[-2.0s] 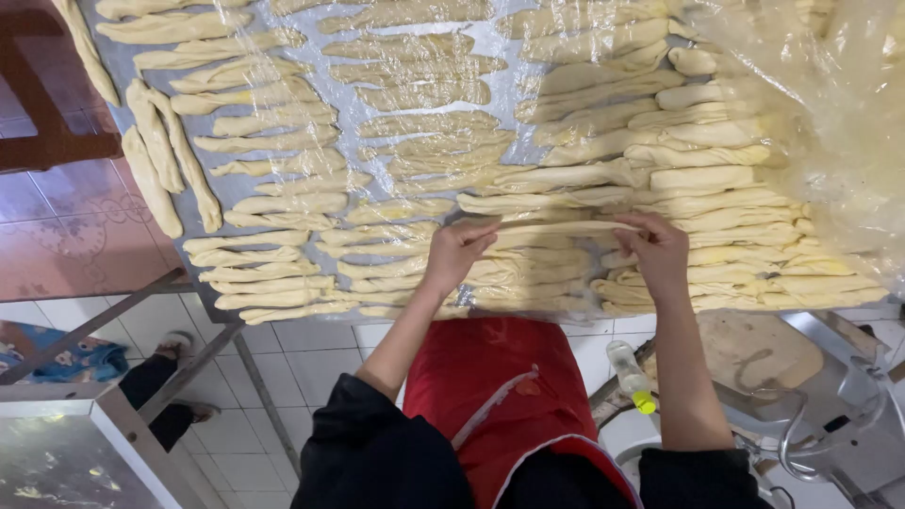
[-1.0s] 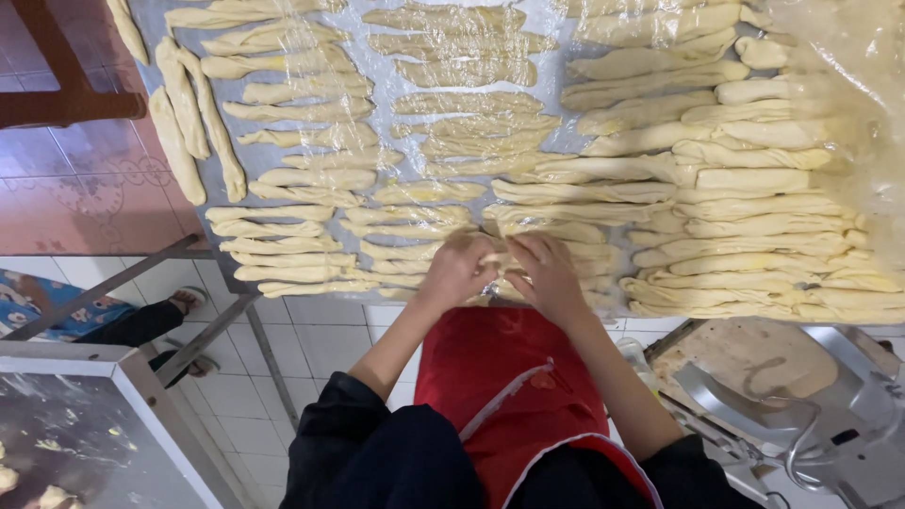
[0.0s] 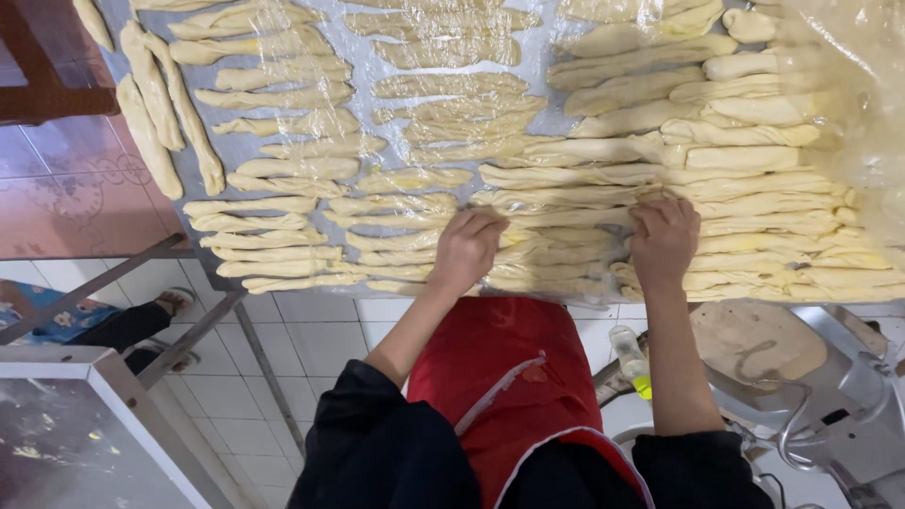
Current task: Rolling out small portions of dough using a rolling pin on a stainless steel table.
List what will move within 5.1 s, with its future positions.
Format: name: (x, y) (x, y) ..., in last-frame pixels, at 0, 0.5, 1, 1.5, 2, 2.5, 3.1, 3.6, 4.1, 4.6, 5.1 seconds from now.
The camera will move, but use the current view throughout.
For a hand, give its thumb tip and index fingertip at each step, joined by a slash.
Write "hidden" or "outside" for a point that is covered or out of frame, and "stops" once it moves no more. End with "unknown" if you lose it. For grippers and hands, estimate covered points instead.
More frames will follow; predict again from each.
dough strip: hidden (496, 247) (576, 162) (564, 128) (576, 125) stops
dough strip: hidden hidden hidden hidden hidden (486, 250) (577, 253) (553, 241) (572, 236) (572, 236) hidden
dough strip: hidden hidden hidden hidden hidden hidden hidden hidden (503, 286) (567, 259) (575, 251)
left hand: (496, 232)/(504, 224) (471, 264)/(483, 243) (491, 183)/(499, 169) (478, 151)/(486, 130) (485, 230)/(496, 216) (479, 257)/(477, 242) (533, 262)/(540, 244) (491, 256)/(499, 241) (512, 297)/(523, 278) (513, 266)/(517, 257) (551, 290)/(552, 246)
right hand: (643, 219)/(635, 212) (511, 270)/(509, 256) (652, 167)/(650, 158) (648, 135)/(635, 124) (558, 229)/(549, 220) (504, 262)/(506, 232) (625, 257)/(623, 249) (616, 254)/(608, 238) (513, 293)/(509, 265) (627, 263)/(623, 254) (608, 255)/(619, 230)

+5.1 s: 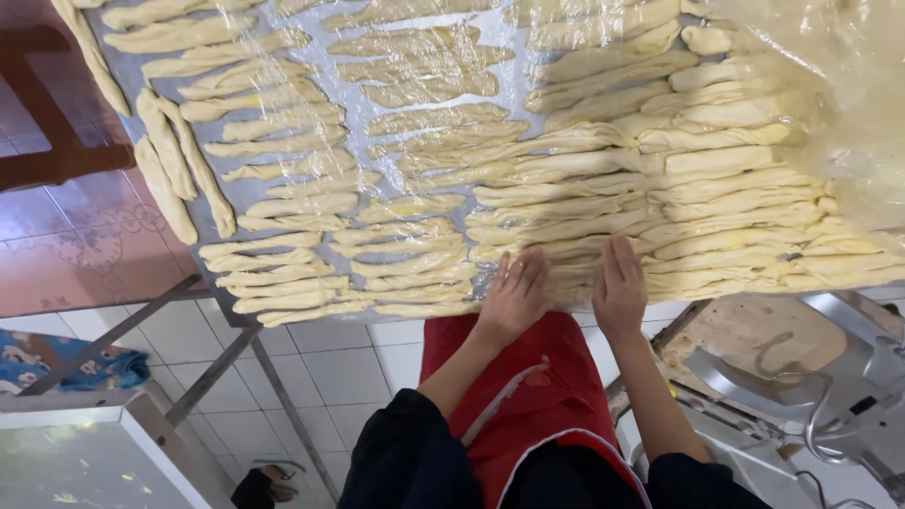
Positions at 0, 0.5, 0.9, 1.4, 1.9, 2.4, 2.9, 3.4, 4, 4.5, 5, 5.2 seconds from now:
clear plastic sheet: (827, 92) (827, 92) outside (567, 228) (476, 360) (521, 436) (379, 230) (397, 220) (520, 363) (644, 372) (255, 497) outside
clear plastic sheet: hidden hidden hidden hidden hidden hidden hidden hidden hidden hidden (851, 20) outside
left hand: (550, 302)/(546, 261) (507, 288)/(508, 239) (497, 311)/(472, 276) (568, 331)/(561, 304) (300, 348)/(323, 328) (3, 308)/(40, 293) (184, 301)/(178, 281) (418, 332)/(364, 284) (419, 418)/(325, 304) (456, 365)/(459, 362) outside/(231, 502) outside
right hand: (599, 266)/(607, 241) (757, 197)/(860, 167) (832, 116)/(860, 99) (612, 344)/(620, 283) (701, 354)/(699, 332) outside (570, 315)/(639, 232) (493, 228)/(488, 202) (750, 296)/(729, 279) outside/(904, 212) outside (630, 324)/(718, 235)

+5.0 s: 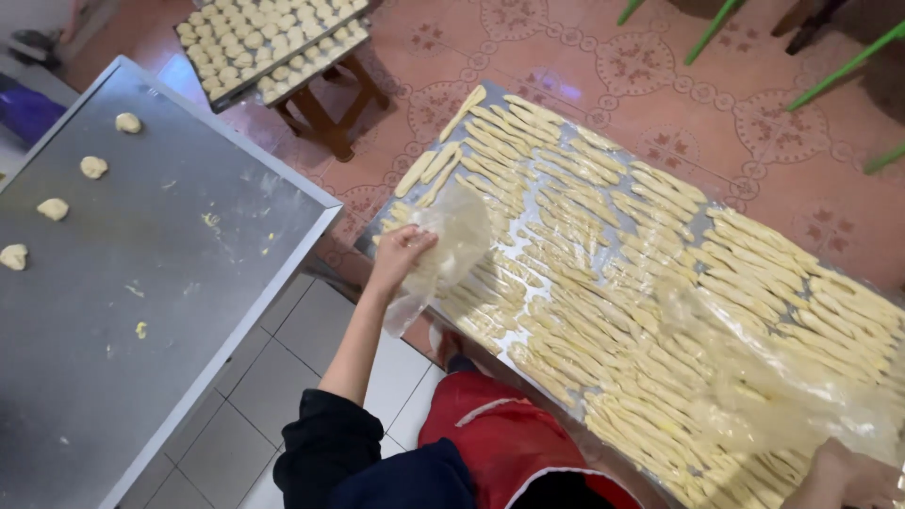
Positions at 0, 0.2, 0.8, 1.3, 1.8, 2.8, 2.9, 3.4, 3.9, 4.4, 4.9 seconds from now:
clear plastic sheet: (445, 247) (472, 270) (397, 272) (399, 229) (452, 256) (472, 292) (475, 289) (495, 267) (469, 256) (292, 242) (266, 236)
clear plastic sheet: (771, 382) (383, 279) stops
left hand: (432, 238)/(432, 242) (467, 292)/(464, 253) (254, 243)/(260, 240) (305, 193)/(267, 140) (399, 281)/(390, 225) (402, 217)/(410, 211) (395, 209)/(400, 206) (341, 220)/(356, 194) (350, 162)/(362, 169) (317, 179)/(331, 180) (282, 195)/(295, 175)
right hand: (835, 427)/(866, 451) (624, 338)/(682, 313) (547, 288)/(556, 280) (577, 243)/(569, 251) (562, 285)/(582, 258) (613, 283)/(617, 279) (627, 281)/(629, 274) (688, 277)/(685, 274) (601, 237)/(629, 208) (344, 227)/(345, 212) (308, 221)/(311, 210)

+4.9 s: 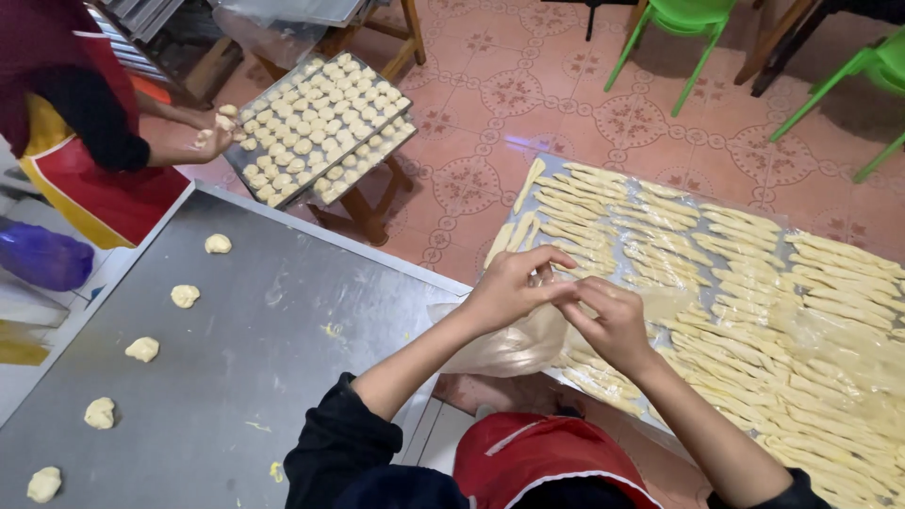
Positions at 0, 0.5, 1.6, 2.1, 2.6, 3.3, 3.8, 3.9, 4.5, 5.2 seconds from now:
clear plastic sheet: (530, 332) (526, 333) (584, 350) (672, 340) (650, 297) (455, 239) (480, 234) (514, 254) (575, 296) (571, 286)
left hand: (566, 286)/(568, 265) (501, 331)/(518, 277) (440, 320)/(444, 320) (520, 249)/(528, 251) (479, 221)/(469, 225) (474, 282)/(466, 270) (447, 317)/(436, 312) (469, 331)/(460, 326) (512, 371)/(507, 360) (526, 411)/(518, 402)
right hand: (565, 308)/(564, 297) (545, 293)/(542, 295) (732, 305)/(738, 301) unknown

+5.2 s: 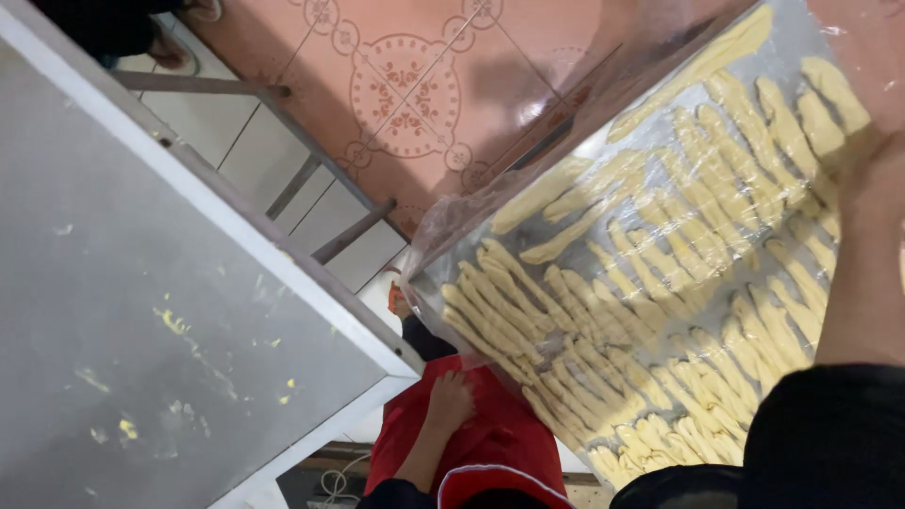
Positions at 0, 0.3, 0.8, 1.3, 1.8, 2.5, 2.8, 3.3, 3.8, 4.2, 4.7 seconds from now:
clear plastic sheet: (636, 212) (575, 370) stops
small dough piece: hidden hidden hidden hidden hidden outside (4, 473) outside outside outside hidden
left hand: (471, 405)/(468, 386) (445, 392)/(443, 386) (341, 487)/(346, 476) outside outside outside outside outside outside outside outside
right hand: (843, 118)/(841, 126) (577, 338)/(571, 297) (515, 386)/(517, 362) (311, 409)/(293, 393) (154, 498)/(129, 463) outside/(30, 494) (17, 475)/outside outside outside outside outside

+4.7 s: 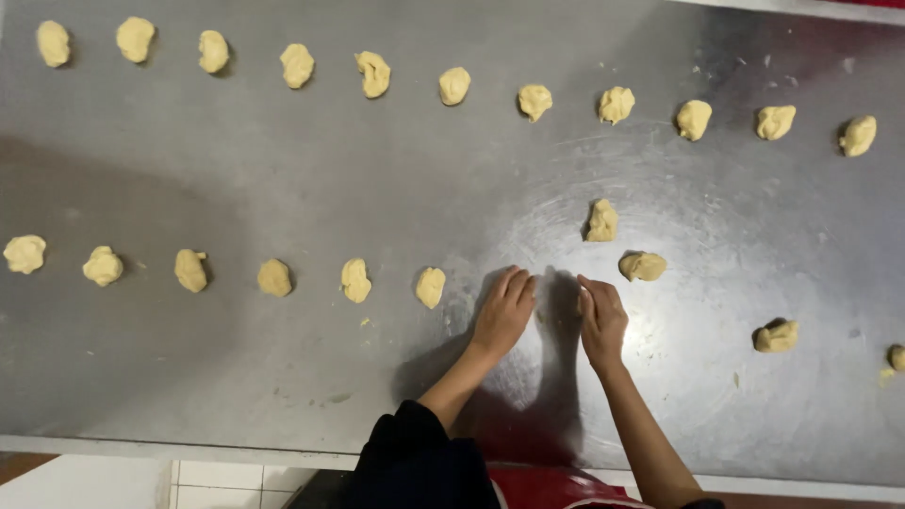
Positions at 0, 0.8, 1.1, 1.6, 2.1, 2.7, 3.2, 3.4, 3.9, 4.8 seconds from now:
small dough piece: (602, 219) (709, 349) (732, 439) (829, 379) (872, 374) (856, 349) (851, 336) stops
small dough piece: (896, 358) (896, 358) (896, 358) (896, 358) (896, 358) outside hidden hidden hidden outside
left hand: (536, 308)/(532, 279) (611, 347)/(622, 305) (658, 290)/(665, 278) (770, 373)/(774, 328) (794, 343)/(792, 314) (870, 390)/(900, 354) outside outside outside outside
right hand: (574, 299)/(572, 282) (739, 347)/(710, 327) (748, 426)/(741, 410) (859, 366)/(844, 357) (900, 372)/(890, 354) outside outside outside outside outside

